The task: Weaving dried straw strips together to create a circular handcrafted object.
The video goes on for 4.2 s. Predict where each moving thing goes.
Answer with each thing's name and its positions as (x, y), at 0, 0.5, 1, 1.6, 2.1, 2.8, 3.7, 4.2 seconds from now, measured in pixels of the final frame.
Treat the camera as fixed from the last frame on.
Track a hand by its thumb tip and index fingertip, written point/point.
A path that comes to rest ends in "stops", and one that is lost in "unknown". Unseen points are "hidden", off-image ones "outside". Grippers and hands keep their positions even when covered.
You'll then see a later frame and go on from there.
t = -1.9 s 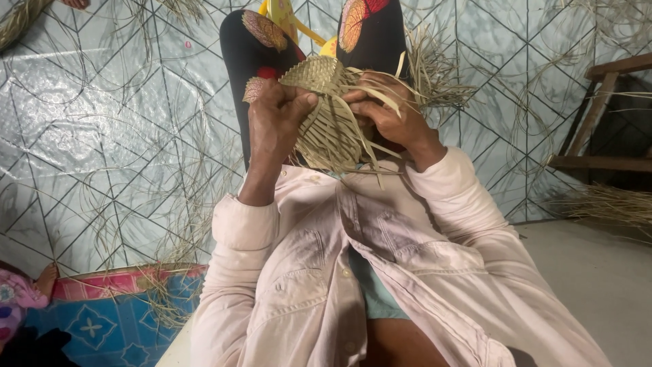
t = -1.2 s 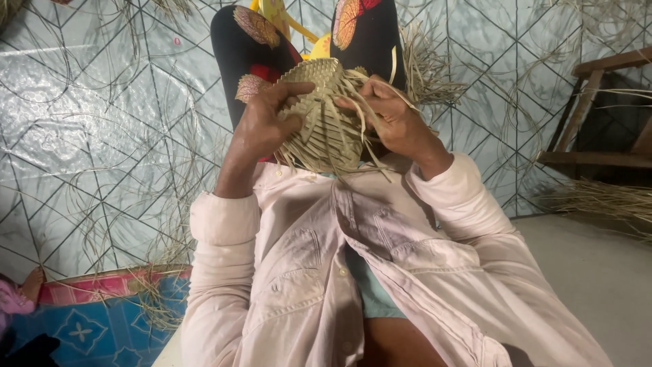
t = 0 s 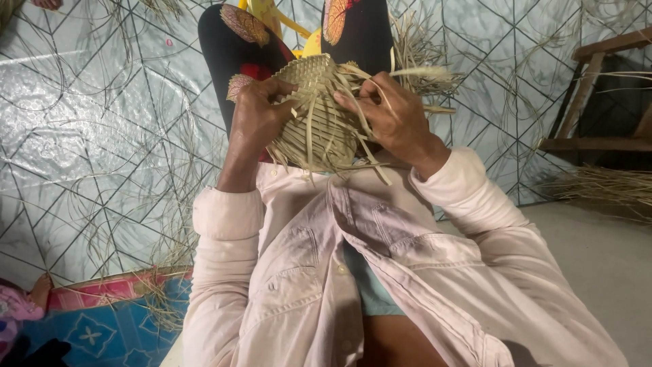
left hand: (298, 109)/(297, 95) (306, 115)/(299, 97) (301, 113)/(291, 96) (308, 107)/(297, 94) (303, 94)/(304, 93) (312, 102)/(298, 95) (308, 90)/(299, 90) (296, 90)/(299, 90)
right hand: (358, 99)/(338, 97) (370, 115)/(353, 113) (382, 119)/(373, 112) (396, 121)/(388, 109) (398, 126)/(388, 115) (401, 129)/(393, 117) (406, 134)/(399, 122) (406, 137)/(401, 127)

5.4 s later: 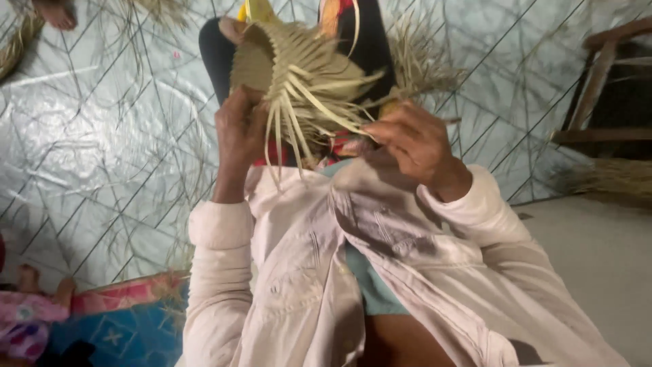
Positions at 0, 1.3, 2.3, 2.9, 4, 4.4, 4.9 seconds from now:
woven straw basket: (290, 82) (309, 105) (305, 119) (307, 125) (307, 124) (307, 121) (306, 116)
left hand: (269, 105)/(267, 101) (284, 97)/(275, 118) (287, 97)/(277, 113) (297, 109)/(284, 121) (297, 104)/(291, 113) (287, 105)/(276, 92) (283, 153)/(279, 149)
right hand: (379, 136)/(362, 128) (336, 165)/(327, 161) (337, 122)/(323, 111) (334, 123)/(322, 127) (328, 127)/(318, 123) (326, 121)/(314, 107) (330, 118)/(316, 84)

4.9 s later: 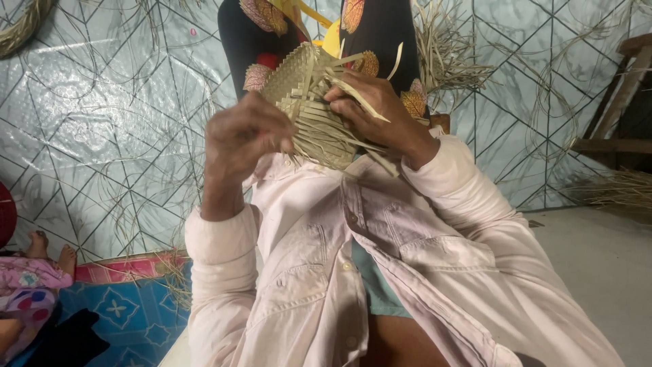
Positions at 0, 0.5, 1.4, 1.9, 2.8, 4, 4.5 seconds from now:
left hand: (287, 144)/(284, 139) (291, 122)/(282, 111) (288, 123)/(286, 116) (285, 112)/(284, 107) (286, 108)/(286, 104) (321, 117)/(299, 97) (297, 101)/(305, 93)
right hand: (337, 107)/(324, 71) (339, 102)/(328, 70) (330, 104)/(331, 107) (332, 100)/(332, 103) (329, 108)/(325, 108) (351, 107)/(334, 93) (356, 106)/(339, 97)

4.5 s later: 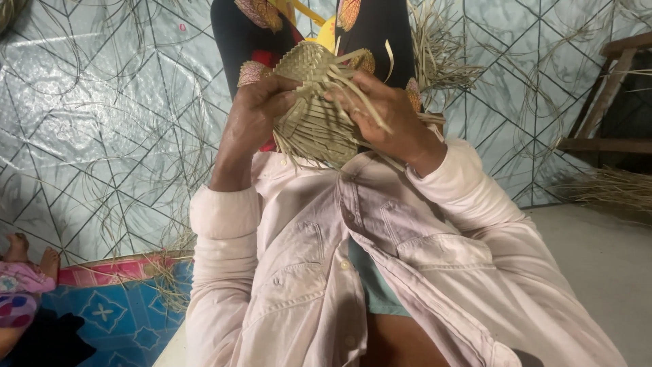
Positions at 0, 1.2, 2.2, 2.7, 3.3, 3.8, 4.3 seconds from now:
woven straw basket: (318, 104) (319, 102) (319, 104) (319, 103) (313, 100) (316, 97) (304, 84)
left hand: (291, 99)/(299, 90) (308, 111)/(301, 93) (301, 94)/(300, 88) (293, 78)/(294, 85) (294, 97)/(292, 88) (290, 98)/(290, 83) (285, 131)/(288, 122)
right hand: (351, 103)/(334, 94) (401, 107)/(393, 96) (414, 119)/(403, 106) (413, 121)/(405, 109) (425, 114)/(417, 101) (379, 132)/(368, 121) (398, 135)/(385, 124)

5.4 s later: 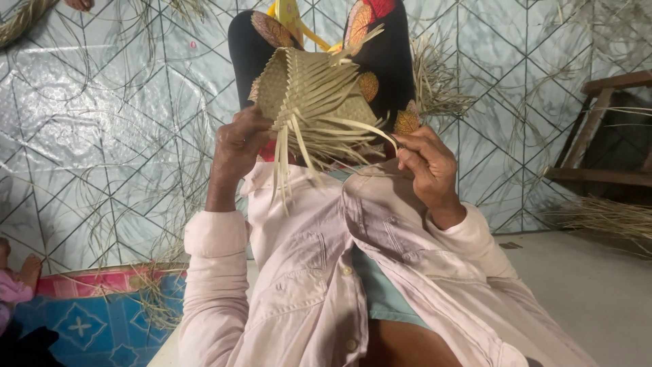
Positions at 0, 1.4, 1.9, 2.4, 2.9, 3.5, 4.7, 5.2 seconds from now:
woven straw basket: (311, 105) (312, 95) (311, 95) (314, 93) (314, 102) (307, 90) (317, 106) (311, 105)
left hand: (279, 134)/(277, 128) (298, 105)/(289, 90) (293, 71)/(288, 89) (281, 74)/(283, 77) (304, 65)/(294, 70) (286, 116)/(283, 103) (278, 127)/(277, 120) (279, 130)/(279, 108)
right hand: (403, 149)/(394, 136) (333, 134)/(331, 112) (328, 133)/(333, 111) (331, 127)/(335, 114) (335, 129)/(337, 121) (360, 94)/(358, 85) (334, 103)/(343, 84) (353, 86)/(357, 92)

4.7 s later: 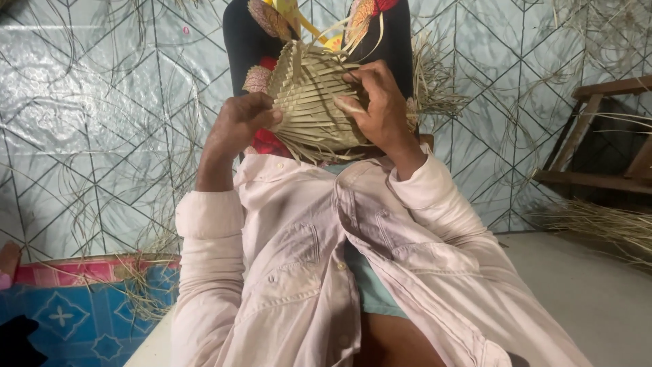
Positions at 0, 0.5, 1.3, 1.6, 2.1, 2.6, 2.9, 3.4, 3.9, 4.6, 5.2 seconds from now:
woven straw basket: (317, 100) (311, 99) (320, 96) (336, 90) (357, 64) (375, 93) (351, 101) (325, 116) (314, 115) (317, 114) (319, 116)
thin metal weaving pick: hidden hidden hidden hidden hidden hidden (490, 29) (324, 86) (319, 96) (300, 125) hidden
left hand: (276, 119)/(276, 112) (279, 122)/(278, 100) (312, 115)/(261, 59) (346, 90)/(255, 36) (378, 105)/(269, 22) (354, 85)/(359, 57) (316, 107)/(321, 79) (291, 117)/(293, 93) (297, 125)/(295, 109) stops
right hand: (335, 97)/(344, 79) (353, 81)/(357, 88) (374, 74)/(368, 86) (379, 86)/(369, 70) (400, 70)/(393, 52) (411, 51)/(409, 30) (468, 28)/(481, 7) (333, 99)/(346, 104) (331, 125)/(337, 119) (325, 100)/(330, 110) (328, 107)/(348, 113)

